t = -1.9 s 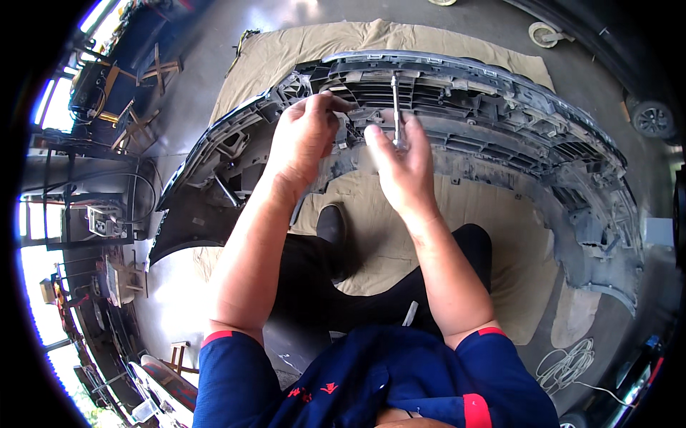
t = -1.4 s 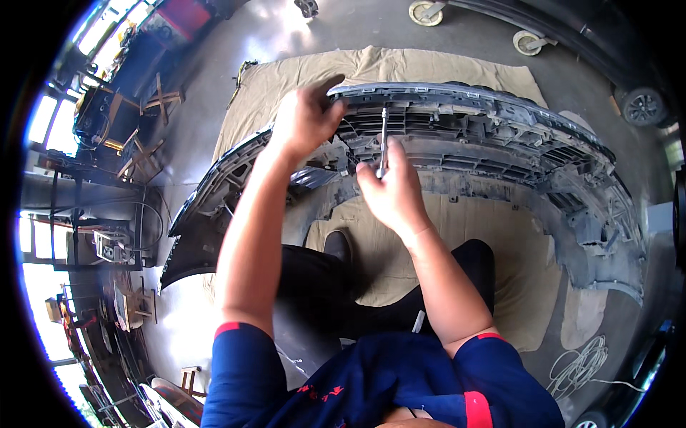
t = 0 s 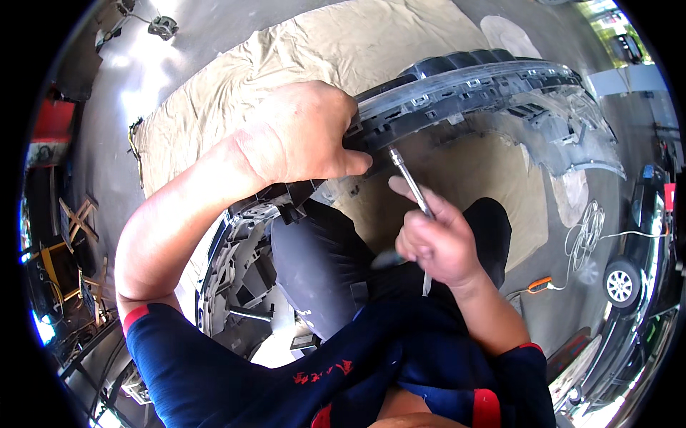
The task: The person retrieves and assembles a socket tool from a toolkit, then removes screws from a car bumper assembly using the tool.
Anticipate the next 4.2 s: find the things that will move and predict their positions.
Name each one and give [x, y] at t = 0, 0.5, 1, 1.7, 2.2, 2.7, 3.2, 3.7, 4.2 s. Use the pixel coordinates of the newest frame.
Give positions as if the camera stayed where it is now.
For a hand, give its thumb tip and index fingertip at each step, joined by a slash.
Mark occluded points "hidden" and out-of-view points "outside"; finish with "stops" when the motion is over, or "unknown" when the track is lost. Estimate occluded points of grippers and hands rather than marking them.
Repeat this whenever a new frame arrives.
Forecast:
ratchet wrench with socket extension: [422, 203] [415, 203] [412, 209] [398, 206] [475, 215] [486, 227] [505, 239] [507, 237] [516, 236]
handful of small dark screws: hidden hidden hidden hidden hidden [436, 253] [482, 232] [489, 232] hidden
left hand: [349, 159]/[337, 128] [349, 158]/[337, 128] [350, 156]/[338, 127] [344, 159]/[337, 120] [397, 197]/[390, 188] [435, 234]/[441, 233] [483, 210]/[489, 211] [491, 208]/[498, 210] [513, 207]/[508, 211]
right hand: [412, 221]/[400, 180] [405, 216]/[396, 185] [399, 220]/[390, 183] [390, 220]/[384, 182] [481, 235]/[469, 212] [493, 243]/[479, 224] [513, 251]/[499, 235] [515, 249]/[503, 238] [518, 244]/[512, 231]

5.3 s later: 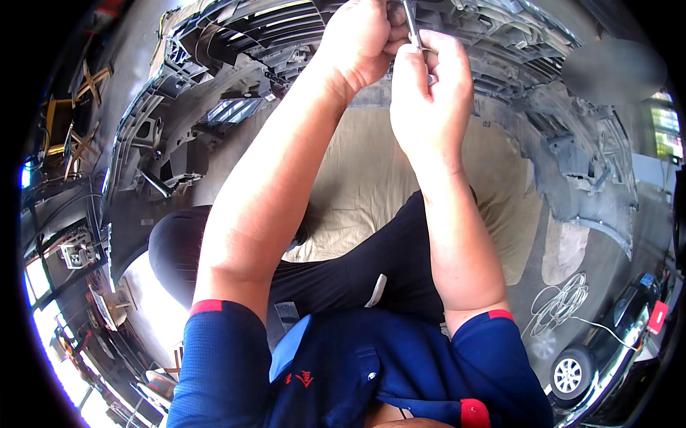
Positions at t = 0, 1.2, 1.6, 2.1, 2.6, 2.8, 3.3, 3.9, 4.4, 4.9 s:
ratchet wrench with socket extension: [415, 37] [412, 32] [419, 26] [407, 29] [411, 37] [431, 50] [412, 26] [438, 53] [399, 20] [424, 53]
left hand: outside outside/[418, 13] outside/[417, 16] outside/[409, 9] outside/[413, 6] outside/[418, 12] outside/[419, 11] [278, 73]/[267, 84] [270, 129]/[262, 149] [270, 133]/[262, 141]
right hand: [405, 51]/[415, 41] [423, 30]/[415, 37] [428, 30]/[418, 24] [409, 27]/[406, 19] [403, 27]/[417, 16] [426, 19]/[415, 19] [409, 24]/[407, 13] [426, 14]/[406, 0] [412, 19]/[382, 6] [412, 15]/outside

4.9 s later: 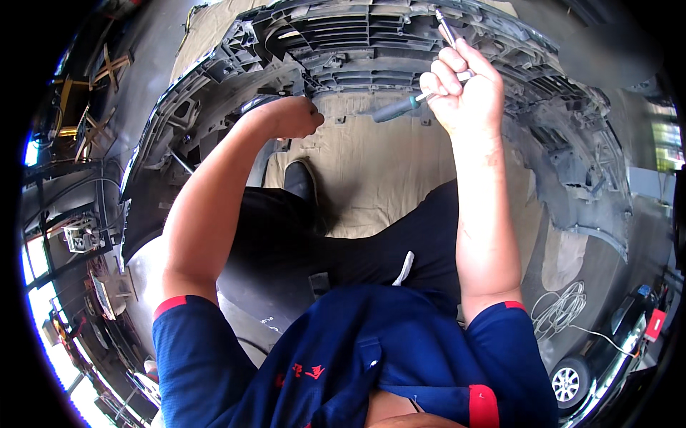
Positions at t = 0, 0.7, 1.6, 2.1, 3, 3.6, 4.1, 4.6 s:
ratchet wrench with socket extension: [459, 71] [448, 41] [443, 47] [438, 39] [443, 38] [438, 37] [441, 31] [454, 85]
left hand: [310, 125]/[300, 133] [320, 124]/[308, 128] [318, 124]/[309, 123] [322, 120]/[312, 124] [324, 118]/[314, 122] [314, 125]/[305, 127] [319, 124]/[306, 129] [395, 108]/[399, 122]
right hand: [455, 42]/[442, 23] [443, 47]/[436, 37] [440, 45]/[438, 36] [443, 45]/[433, 30] [436, 47]/[445, 29] [431, 44]/[421, 34] [434, 42]/[423, 34] [461, 97]/[450, 84]

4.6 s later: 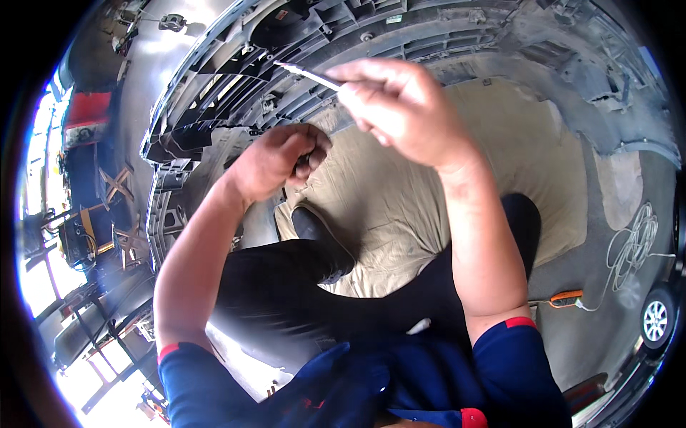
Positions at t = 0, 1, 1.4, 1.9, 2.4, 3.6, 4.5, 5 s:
ratchet wrench with socket extension: [330, 83] [432, 77] [445, 80] [442, 94] [415, 82] [412, 72] [409, 47] [402, 35]
handful of small dark screws: [303, 162] [373, 70] hidden hidden hidden hidden hidden hidden
left hand: [309, 142]/[328, 151] [371, 22]/[397, 35] [385, 23]/[409, 36] [385, 26]/[405, 42] [381, 26]/[399, 50] [329, 1]/[385, 13] [322, 11]/[366, 12] [325, 16]/[364, 24]
right hand: [347, 93]/[330, 84] [437, 81]/[428, 73] [450, 87]/[441, 78] [438, 91]/[437, 82] [424, 92]/[421, 86] [388, 81]/[398, 58] [389, 36]/[388, 28] [368, 31]/[366, 25]

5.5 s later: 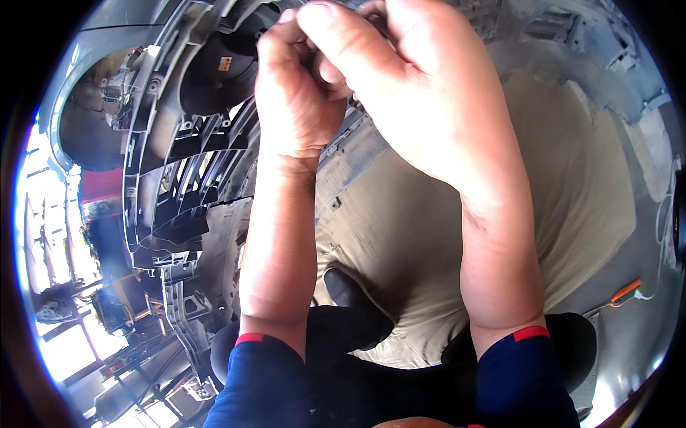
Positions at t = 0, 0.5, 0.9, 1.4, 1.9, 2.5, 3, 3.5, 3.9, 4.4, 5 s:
ratchet wrench with socket extension: [376, 21] [357, 6] [371, 62] [333, 40] [349, 48] [375, 27] [390, 31] [379, 40] [395, 52] [341, 2] [344, 16]
left hand: [252, 32]/[326, 14] [335, 2]/[364, 3] outside [300, 18]/[328, 25] outside/[351, 15] outside/[380, 7] outside/[394, 4] outside/[383, 12] [364, 6]/[402, 29] [341, 2]/[385, 16] [336, 6]/[376, 20]
right hand: [313, 26]/[318, 37] [322, 25]/[361, 32] [362, 2]/[348, 34] [319, 50]/[351, 32] [335, 10]/[331, 36] outside/[356, 20] [352, 19]/[390, 21] outside/[361, 24] outside/[370, 18] outside/[356, 6] outside/[350, 8]

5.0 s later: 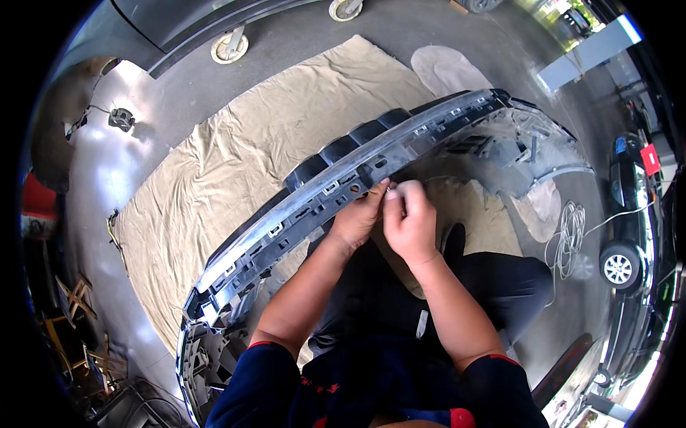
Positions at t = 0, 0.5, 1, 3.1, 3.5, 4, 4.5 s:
ratchet wrench with socket extension: [392, 194] [408, 222] [385, 193] [388, 188] [395, 186] [406, 211] [400, 195]
left hand: [383, 178]/[393, 184] [387, 180]/[398, 185] [381, 179]/[389, 183] [375, 180]/[375, 187] [369, 183]/[371, 186] [373, 181]/[368, 184] [372, 187]/[369, 186]
right hand: [407, 185]/[396, 190] [411, 182]/[401, 187] [397, 186]/[397, 192] [396, 182]/[400, 191] [401, 175]/[398, 190] [407, 170]/[403, 183] [393, 181]/[389, 182]

